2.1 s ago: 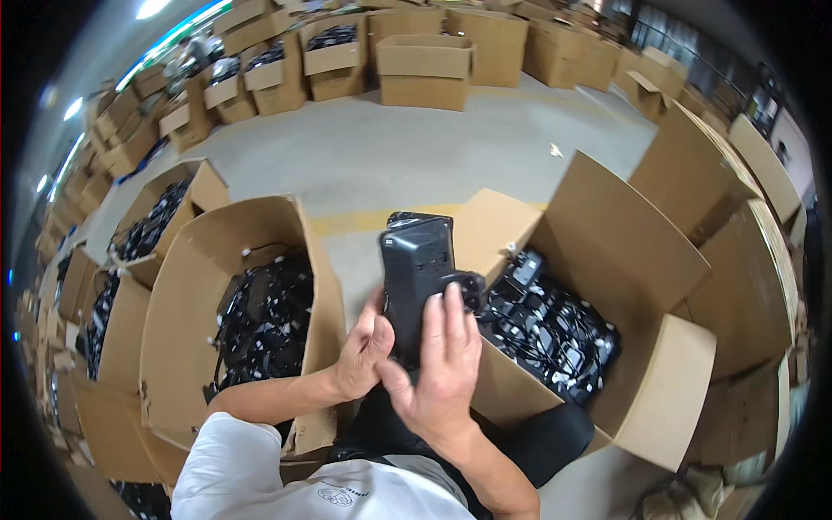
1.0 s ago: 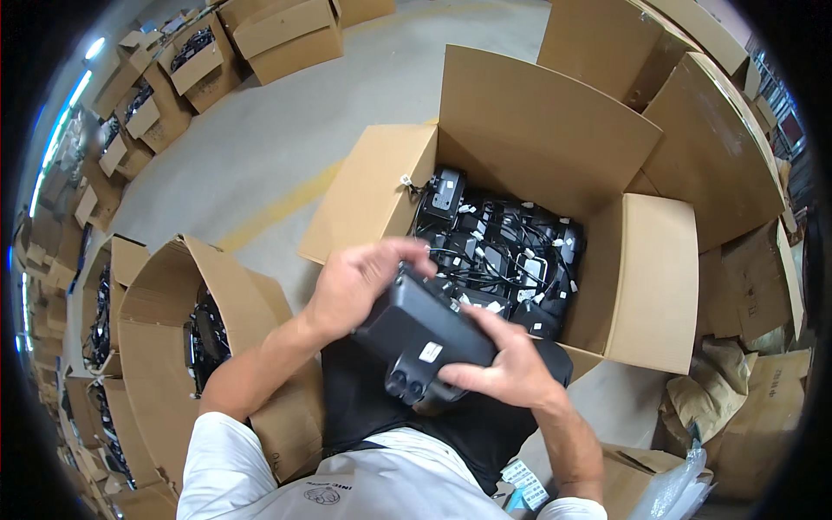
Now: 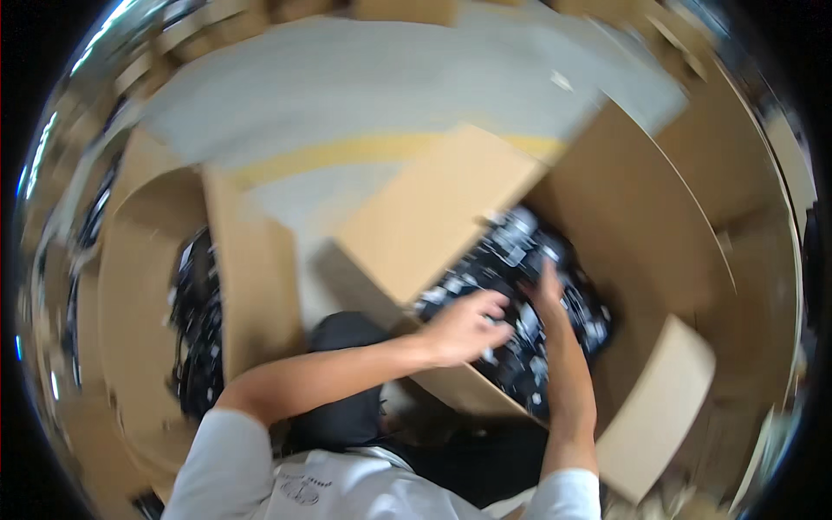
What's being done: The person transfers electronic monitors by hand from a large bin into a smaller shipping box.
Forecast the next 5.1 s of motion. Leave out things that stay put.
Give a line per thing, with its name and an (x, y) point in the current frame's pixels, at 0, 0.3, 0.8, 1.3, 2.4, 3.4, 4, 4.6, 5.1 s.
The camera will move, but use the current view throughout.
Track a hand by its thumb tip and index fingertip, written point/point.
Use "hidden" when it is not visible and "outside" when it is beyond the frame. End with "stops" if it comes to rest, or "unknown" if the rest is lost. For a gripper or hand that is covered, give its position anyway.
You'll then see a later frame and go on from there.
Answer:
pair of black monitors with cables: (551, 253) (553, 269) (566, 274) stops
black monitor with cable: hidden (195, 269) (195, 269) (205, 256) (519, 384) hidden (522, 386) (599, 311) hidden
black monitor with white sticker: hidden hidden hidden hidden hidden (406, 366) (512, 386) (600, 301) (595, 294)
left hand: (511, 332)/(505, 303) (427, 301)/(440, 280) (258, 257)/(262, 267) (187, 277)/(191, 259) (301, 264)/(302, 243) (321, 307)/(382, 321) (440, 436)/(464, 374) (416, 258)/(411, 182) (171, 276)/(172, 271)
right hand: (551, 256)/(540, 265) (561, 279)/(562, 295) (574, 373)/(575, 384) (546, 341)/(548, 349) (534, 417)/(535, 394) (466, 464)/(439, 472) (505, 446)/(519, 406) (609, 302)/(601, 303) (600, 294)/(608, 308)

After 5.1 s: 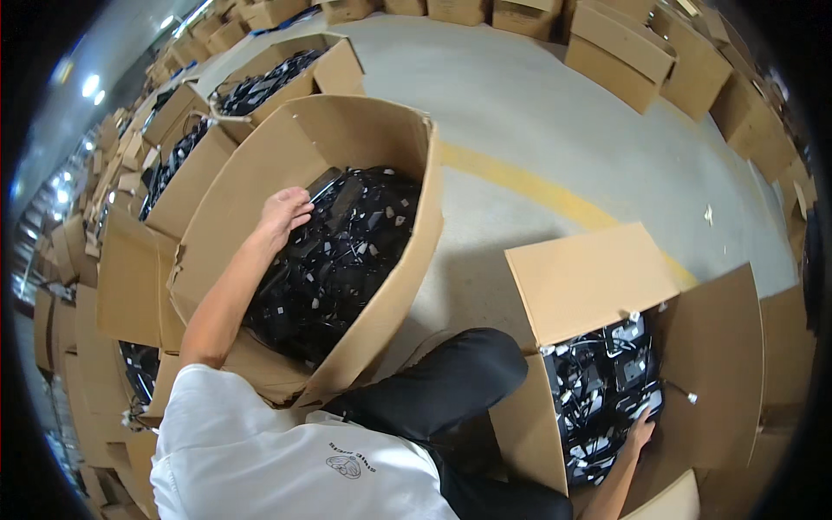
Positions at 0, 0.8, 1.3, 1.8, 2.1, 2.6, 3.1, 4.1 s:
black monitor with scratched screen film: (346, 201) (368, 218) (455, 248) (572, 359) (542, 421) (536, 455) (581, 410) (643, 431)
black monitor with white sticker: hidden hidden hidden (393, 292) (316, 225) (465, 459) (554, 462) (652, 437)
left hand: (304, 192)/(305, 187) (363, 206)/(364, 204) (383, 183)/(417, 191) (395, 302)/(393, 287) (296, 198)/(318, 190) (504, 414)/(556, 386) (548, 387)/(568, 387) (724, 352)/(715, 367)
right hand: (648, 405)/(646, 420) (609, 460)/(604, 462) (434, 273)/(452, 253) (519, 396)/(551, 362) (517, 419)/(536, 410) (515, 443)/(548, 395) (563, 515)/(615, 485) (652, 449)/(648, 444)

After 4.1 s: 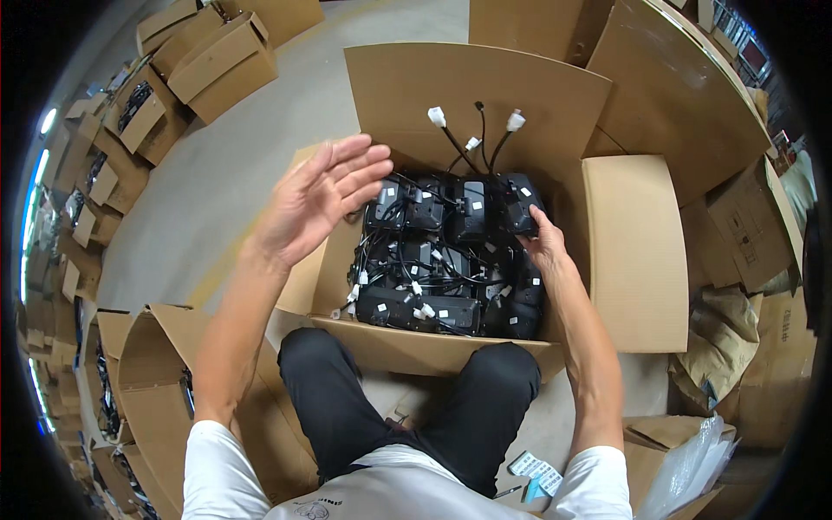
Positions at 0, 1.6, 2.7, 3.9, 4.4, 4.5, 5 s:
pair of black monitors with long cables: hidden hidden (202, 406) (158, 448) (163, 390) (166, 378) (244, 360)
left hand: (322, 137)/(367, 138) (240, 356)/(224, 345) (164, 399)/(156, 385) (96, 449)/(84, 408) (176, 391)/(198, 383) (195, 390)/(225, 362) (237, 341)/(289, 332)
right hand: (532, 206)/(527, 209) (529, 270)/(536, 276) (513, 274)/(515, 275) (169, 429)/(135, 362) (120, 311)/(153, 344) (122, 297)/(154, 327) (182, 229)/(248, 338)

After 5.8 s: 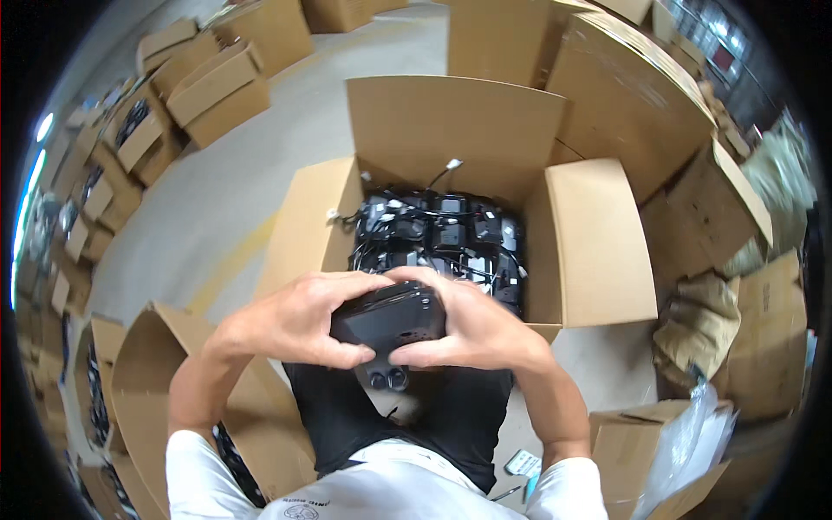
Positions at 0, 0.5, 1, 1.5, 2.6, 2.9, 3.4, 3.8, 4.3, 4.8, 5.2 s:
pair of black monitors with long cables: (389, 320) (498, 178) (492, 231) (526, 221) hidden hidden (512, 224) stops
black monitor with film-covered screen: hidden hidden hidden hidden (200, 296) (313, 239) (279, 322) (277, 352) (386, 327) (454, 240) (521, 271)
black monitor with cable: hidden hidden hidden hidden hidden (252, 404) (150, 369) (238, 344) (375, 347) (474, 224) (533, 253)
left hand: (364, 358)/(396, 289) (421, 197)/(436, 206) (170, 278)/(183, 271) (205, 406)/(210, 411) (186, 368)/(196, 356) (279, 395)/(250, 375) (150, 388)/(143, 378) (272, 393)/(228, 369) (353, 387)/(353, 324) (448, 226)/(445, 226) (522, 280)/(519, 280)
right hand: (403, 347)/(403, 264) (515, 188)/(503, 189) (507, 222)/(498, 238) (537, 224)/(535, 247) (204, 305)/(211, 295) (328, 251)/(325, 240) (291, 344)/(290, 311) (273, 407)/(285, 347) (385, 350)/(413, 276) (529, 248)/(523, 227) (523, 284)/(524, 270)

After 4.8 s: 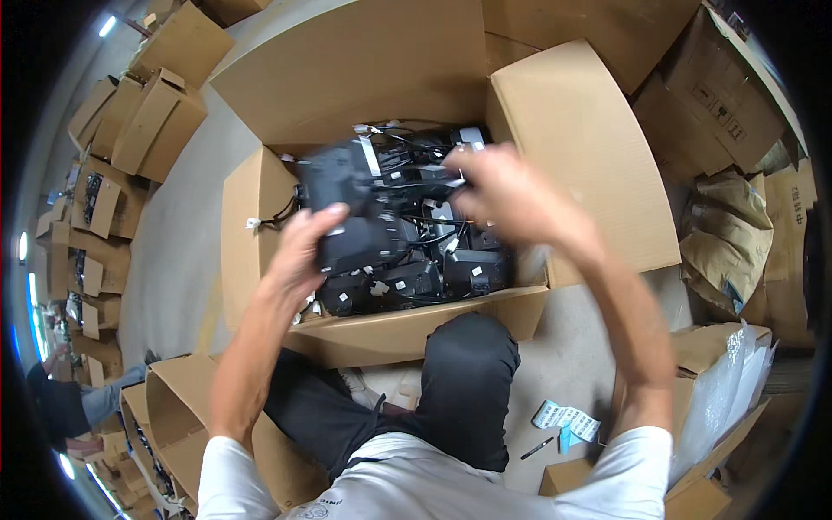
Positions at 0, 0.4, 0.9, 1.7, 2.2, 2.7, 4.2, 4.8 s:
black monitor with film-covered screen: (358, 221) (490, 209) hidden hidden hidden hidden hidden hidden
black monitor with cable: (348, 208) (485, 197) (485, 206) stops
black monitor with white sticker: hidden hidden hidden hidden (185, 416) (174, 456) (207, 442) (287, 374)
black monitor with white sticker: hidden hidden hidden (272, 417) (272, 417) hidden (255, 434) (320, 376)
left hand: (342, 207)/(353, 201) (498, 218)/(496, 217) (382, 243)/(386, 225) (264, 390)/(260, 392) (193, 440)/(199, 435) (168, 485)/(191, 474) (217, 466)/(212, 430) (249, 379)/(251, 361)
right hand: (465, 197)/(451, 170) (491, 230)/(488, 211) (517, 246)/(505, 205) (529, 221)/(535, 212) (265, 281)/(266, 255) (181, 448)/(186, 434) (226, 445)/(203, 407) (317, 396)/(327, 346)

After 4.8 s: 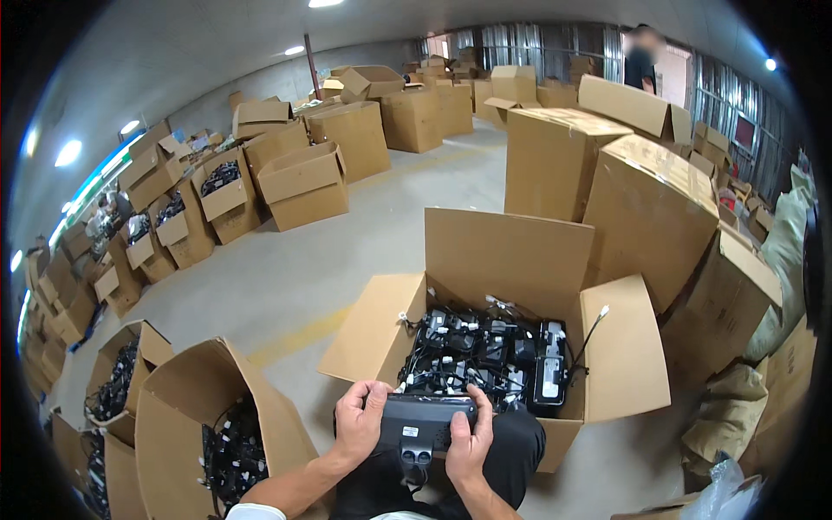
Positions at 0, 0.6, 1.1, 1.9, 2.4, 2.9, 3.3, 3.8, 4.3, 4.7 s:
black monitor with white sticker: (426, 399) (420, 326) (514, 381) (523, 385) hidden hidden hidden hidden hidden hidden
black monitor with white sticker: (421, 424) (375, 317) (505, 378) (515, 383) (519, 384) (532, 375) (517, 377) stops
black monitors with tangled cables: hidden hidden hidden hidden hidden hidden hidden (250, 422) (260, 419) (192, 389)
left hand: (385, 392)/(384, 386) (408, 345)/(419, 323) (512, 381)/(512, 378) (519, 387)/(512, 381) (519, 386)/(504, 379) (534, 393)/(523, 390) (370, 354)/(382, 334) (257, 432)/(233, 428) (261, 420)/(253, 413) (173, 384)/(174, 390)
right hand: (457, 411)/(472, 388) (423, 448)/(398, 418) (558, 348)/(562, 334) (540, 409)/(542, 410) (525, 429)/(522, 425) (531, 405)/(526, 394) (535, 397)/(536, 399) (552, 396)/(557, 394) (548, 394)/(553, 394) (517, 376)/(519, 377)

